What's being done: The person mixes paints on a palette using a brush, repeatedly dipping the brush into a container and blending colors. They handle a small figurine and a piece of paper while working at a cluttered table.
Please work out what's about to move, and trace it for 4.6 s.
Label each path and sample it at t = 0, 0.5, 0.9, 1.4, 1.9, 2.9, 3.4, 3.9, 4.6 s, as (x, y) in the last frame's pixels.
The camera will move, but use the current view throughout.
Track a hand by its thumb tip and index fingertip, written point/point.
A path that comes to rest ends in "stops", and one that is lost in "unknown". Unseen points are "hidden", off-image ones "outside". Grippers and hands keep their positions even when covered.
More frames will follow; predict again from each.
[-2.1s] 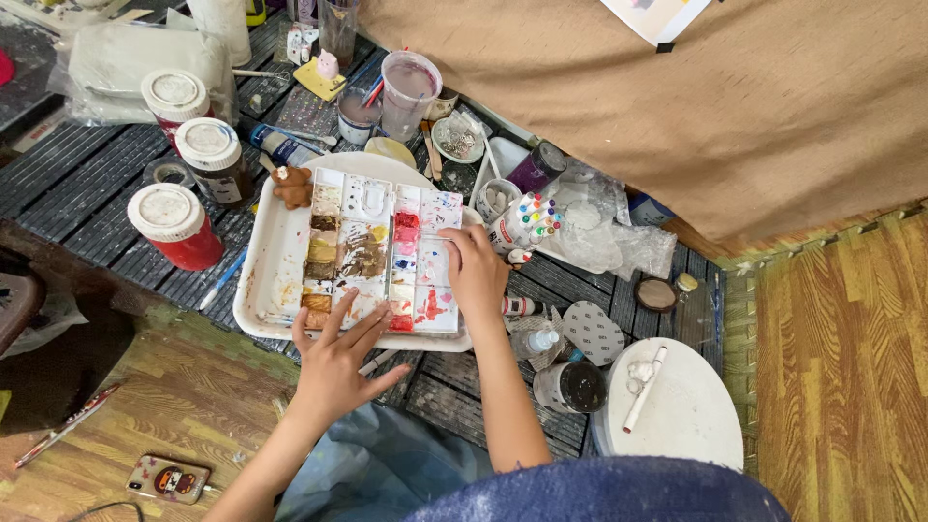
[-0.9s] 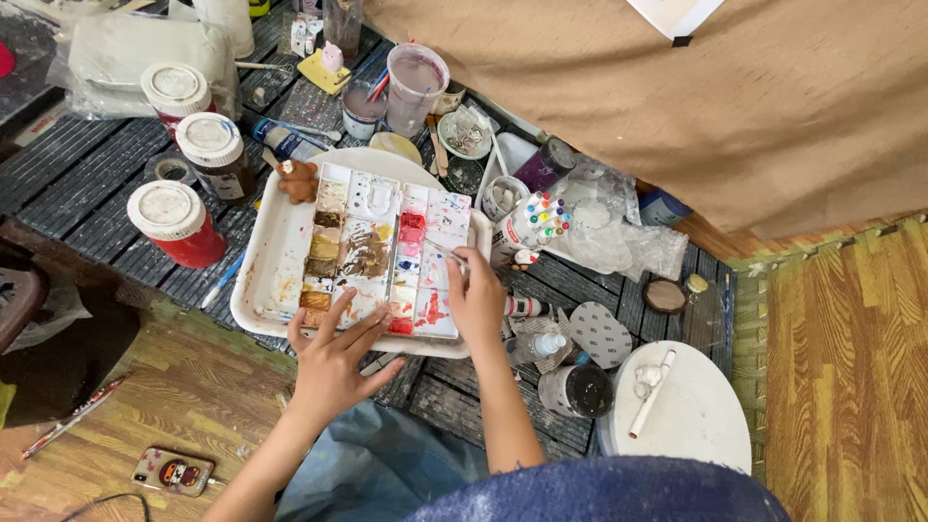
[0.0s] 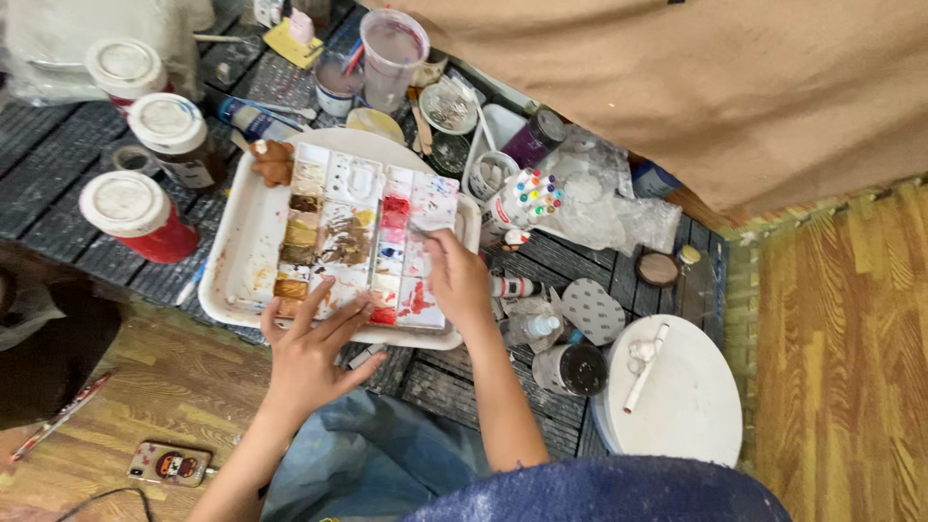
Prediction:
blue paintbrush: (190, 284) (190, 284) (190, 284) (190, 284) (190, 284) (182, 283) (342, 335) (420, 243) (424, 254)
thin metal tool: (422, 232) (482, 341) (478, 389) hidden hidden hidden hidden hidden hidden
left hand: (383, 349)/(368, 308) (411, 372)/(409, 343) (475, 403)/(479, 387) (464, 383)/(465, 364) (288, 350)/(272, 330) (174, 310)/(175, 296) (300, 361)/(295, 339) (381, 346)/(356, 300) (364, 331)/(357, 308)
right hand: (425, 244)/(422, 246) (480, 349)/(468, 347) (478, 416)/(474, 404) (531, 420)/(530, 410) (473, 394)/(469, 385) (384, 361)/(387, 353) (381, 328)/(377, 309) (428, 243)/(424, 239) (426, 247)/(426, 244)

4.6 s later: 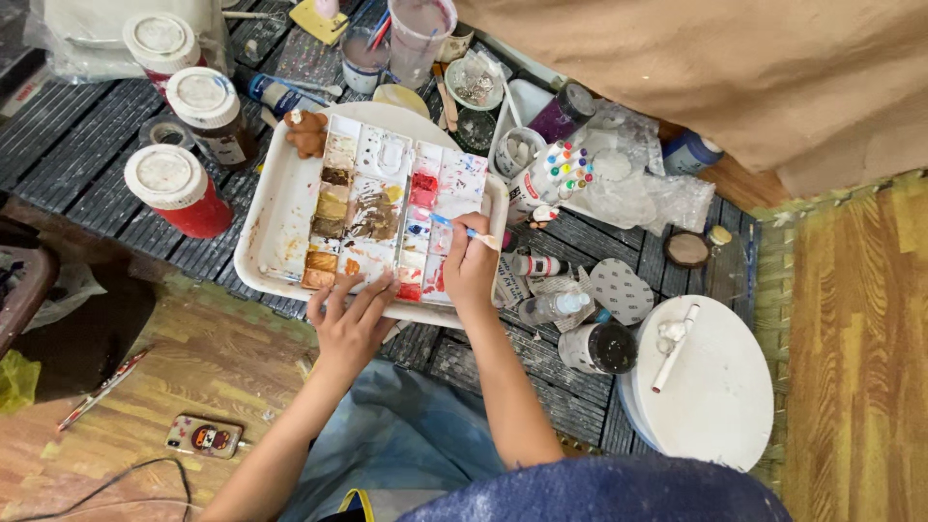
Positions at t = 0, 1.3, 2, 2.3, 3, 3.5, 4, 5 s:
blue paintbrush: (461, 229) (445, 246) (452, 225) (454, 221) (467, 205) (523, 388) (523, 372) (543, 423)
white paint palette: (396, 213) (395, 223) (392, 225) (389, 226) (392, 229) (405, 233) stops
left hand: (397, 308)/(390, 286) (396, 305)/(390, 286) (393, 313)/(389, 293) (393, 314)/(385, 296) (389, 315)/(382, 295) (405, 356)/(391, 318) (469, 364)/(480, 346) (450, 379)/(453, 363)
right hand: (459, 224)/(460, 221) (446, 234)/(446, 236) (459, 219)/(459, 223) (465, 212)/(462, 219) (489, 195)/(477, 201) (516, 408)/(521, 399) (515, 404)/(522, 383) (512, 333)/(514, 329)

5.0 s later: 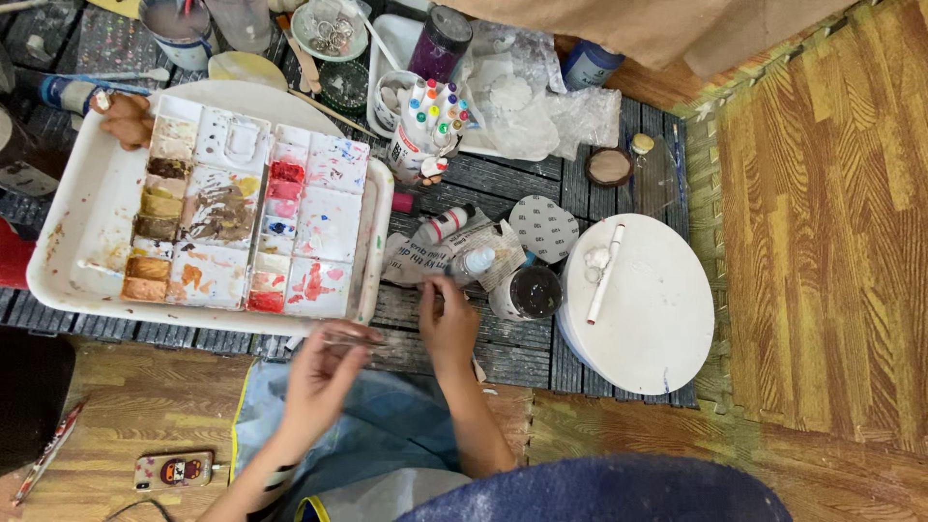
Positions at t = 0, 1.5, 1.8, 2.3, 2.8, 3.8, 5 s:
thin metal tool: (349, 341) (421, 305) (414, 298) stops
scrap of newspaper: (420, 257) (425, 278) (426, 276) (429, 277) (436, 279) (437, 279) (425, 261)
small white bottle with red label: (445, 225) (445, 225) (445, 225) (441, 231) (430, 228) (426, 226) (428, 218)
left hand: (361, 352)/(361, 335) (426, 320)/(430, 307) (407, 303)/(405, 297) (412, 305)/(396, 288) (409, 307)/(404, 297) stops
right hand: (429, 288)/(429, 283) (446, 309)/(443, 306) (449, 309)/(449, 308) (447, 308)/(461, 291) (447, 305)/(465, 298) (445, 309)/(459, 294) (447, 305)/(449, 295)

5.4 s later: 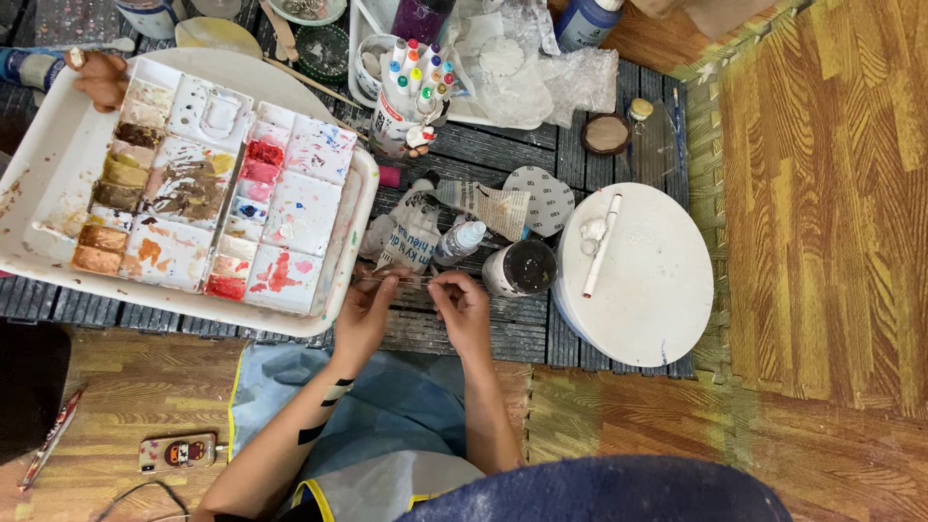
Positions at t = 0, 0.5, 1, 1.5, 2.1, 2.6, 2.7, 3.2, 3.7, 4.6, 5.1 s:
thin metal tool: (389, 277) (386, 271) (382, 268) (388, 269) (367, 343) (304, 310) (295, 302) (281, 293) (276, 177) (276, 168) (250, 188)
scrap of newspaper: (410, 239) (410, 239) (408, 239) (421, 254) (437, 254) stops
left hand: (393, 282)/(405, 274) (375, 274)/(382, 265) (354, 270)/(358, 251) (362, 272)/(362, 257) (373, 343)/(349, 339) (288, 340)/(279, 323) (281, 335)/(272, 319) (285, 323)/(252, 302) (277, 322)/(251, 300) (233, 314)/(197, 285) (243, 307)/(216, 290)
right hand: (433, 286)/(435, 282) (422, 292)/(427, 270) (398, 280)/(401, 270) (424, 294)/(434, 292) (389, 340)/(402, 335) (304, 304)/(315, 304) (293, 309)/(309, 295) (289, 271)/(281, 257) (259, 184)/(264, 177) (264, 175)/(265, 167) (240, 195)/(250, 182)

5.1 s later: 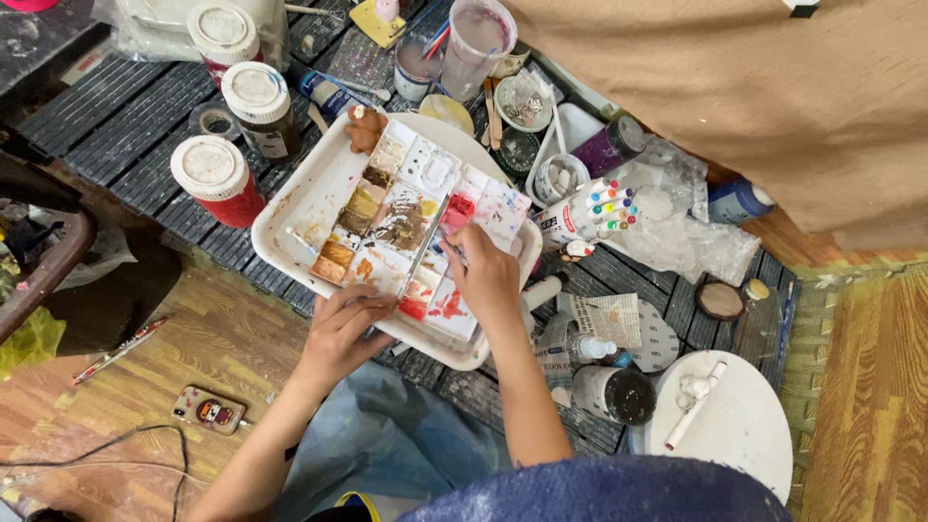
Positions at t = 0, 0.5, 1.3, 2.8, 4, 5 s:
thin metal tool: (454, 245) (478, 225) (449, 240) (473, 233) (487, 246) (482, 251)
right hand: (442, 247)/(457, 242) (457, 220)/(469, 224) (437, 251)/(449, 255) (455, 226)/(467, 232) (466, 235)/(478, 241) (461, 240)/(475, 247)

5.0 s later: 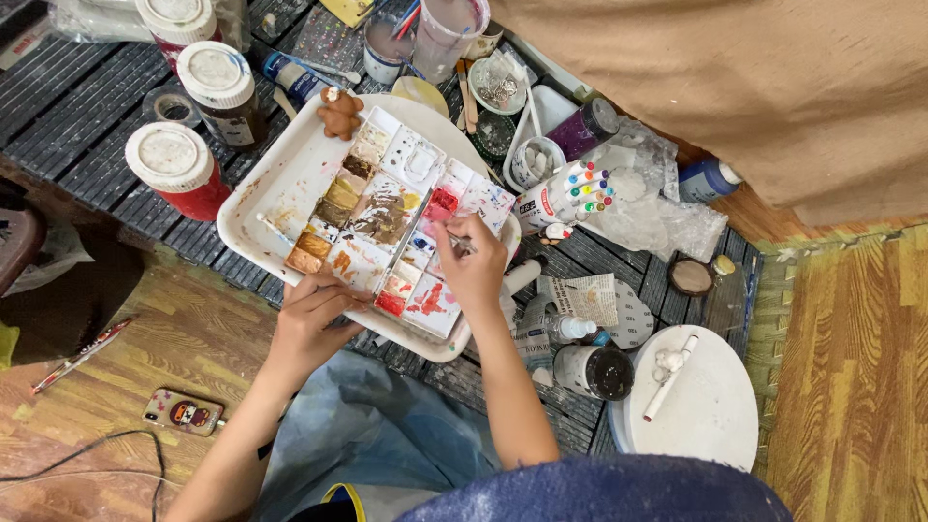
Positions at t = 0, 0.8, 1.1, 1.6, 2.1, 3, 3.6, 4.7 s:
thin metal tool: (458, 239) (456, 237) (448, 234) (443, 235) (456, 233) (447, 227) (463, 244) (500, 290)
left hand: (364, 325)/(360, 306) (368, 330)/(367, 275) (364, 326)/(370, 283) stops
right hand: (437, 228)/(451, 235) (452, 243)/(458, 227) (447, 240)/(452, 222) (435, 232)/(449, 230) (446, 233)/(470, 237) (434, 226)/(440, 217) (453, 248)/(466, 235) (481, 290)/(495, 280)

